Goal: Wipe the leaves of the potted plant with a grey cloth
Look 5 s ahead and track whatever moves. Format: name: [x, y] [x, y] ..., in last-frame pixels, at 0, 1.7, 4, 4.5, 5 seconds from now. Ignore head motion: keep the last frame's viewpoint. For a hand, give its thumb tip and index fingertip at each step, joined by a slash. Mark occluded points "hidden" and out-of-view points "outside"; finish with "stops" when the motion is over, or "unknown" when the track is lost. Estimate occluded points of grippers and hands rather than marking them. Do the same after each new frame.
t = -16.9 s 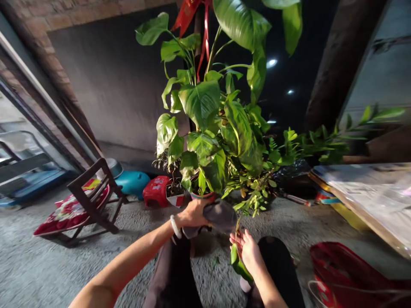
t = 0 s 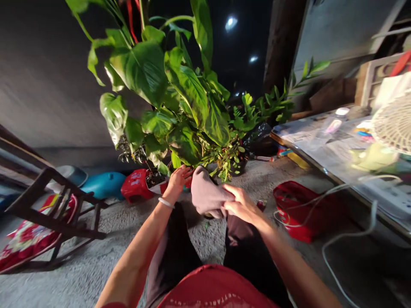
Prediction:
grey cloth: [207, 195] hidden hidden hidden [240, 216]
clear plastic bottle: [333, 127] [319, 106] [180, 189] [182, 173] [160, 162]
white bottle cap: [342, 111] [335, 89] hidden hidden hidden
right hand: [223, 203]/[218, 198] [319, 98]/[326, 88] unknown

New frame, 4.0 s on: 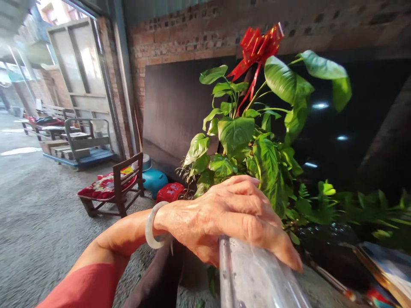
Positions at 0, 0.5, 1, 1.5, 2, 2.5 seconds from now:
clear plastic bottle: [257, 275] [261, 260] [240, 229] [246, 232] [264, 243] [378, 280]
left hand: [271, 272]/[276, 263] [277, 258]/[278, 245] [246, 296]/[254, 253] [250, 284]/[251, 254] [260, 282]/[262, 257] outside/[349, 264]

